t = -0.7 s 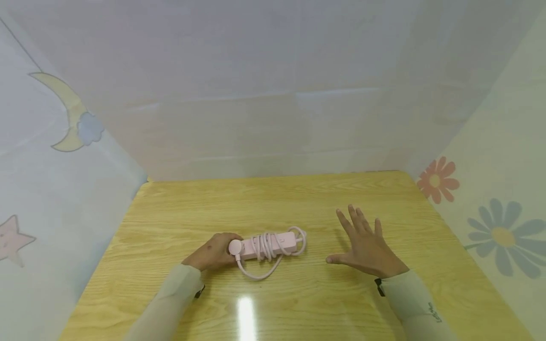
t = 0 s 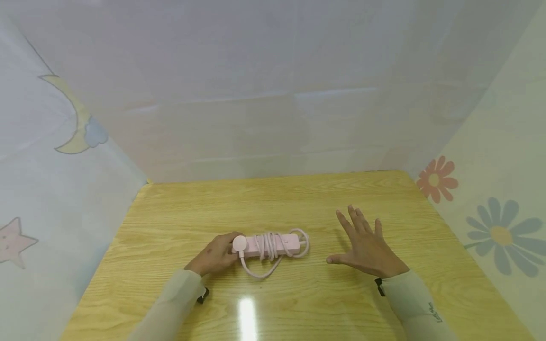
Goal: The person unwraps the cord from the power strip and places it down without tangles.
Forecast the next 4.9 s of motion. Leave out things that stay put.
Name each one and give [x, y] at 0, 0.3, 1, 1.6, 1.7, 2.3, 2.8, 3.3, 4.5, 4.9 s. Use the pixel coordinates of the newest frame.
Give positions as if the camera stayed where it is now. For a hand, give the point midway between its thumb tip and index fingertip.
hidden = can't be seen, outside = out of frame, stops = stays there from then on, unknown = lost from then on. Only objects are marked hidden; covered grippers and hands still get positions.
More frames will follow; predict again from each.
pink power strip with cord: [267, 244] [268, 244] [266, 240] [269, 230] [269, 230] [271, 232] [275, 234] [276, 235] [269, 233] [264, 227]
left hand: [249, 248] [251, 244] [250, 241] [253, 232] [253, 232] [257, 234] [259, 235] [261, 234] [256, 236] [251, 229]
right hand: [339, 236] [338, 236] [332, 235] [305, 232] [300, 232] [275, 238] [253, 240] [251, 234] [261, 238] [270, 246]

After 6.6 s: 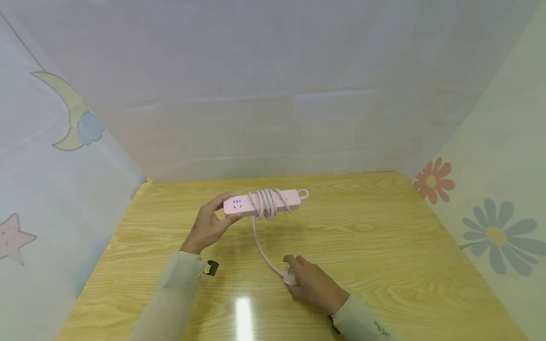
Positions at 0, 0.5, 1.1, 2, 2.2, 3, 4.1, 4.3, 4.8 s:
right hand: [291, 275] [294, 263] [309, 203] [292, 203] [292, 204] [292, 208] [301, 208] stops

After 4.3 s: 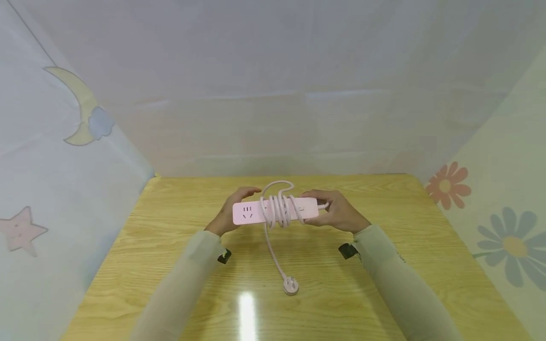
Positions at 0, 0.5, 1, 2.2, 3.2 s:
pink power strip with cord: [276, 210] [272, 213] [272, 214] [275, 210] [277, 198]
left hand: [264, 195] [269, 195] [263, 196] [243, 207] [238, 229]

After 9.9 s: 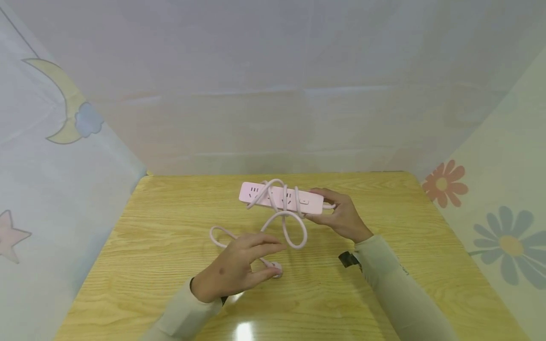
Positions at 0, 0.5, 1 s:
left hand: [289, 262] [304, 273] [306, 273]

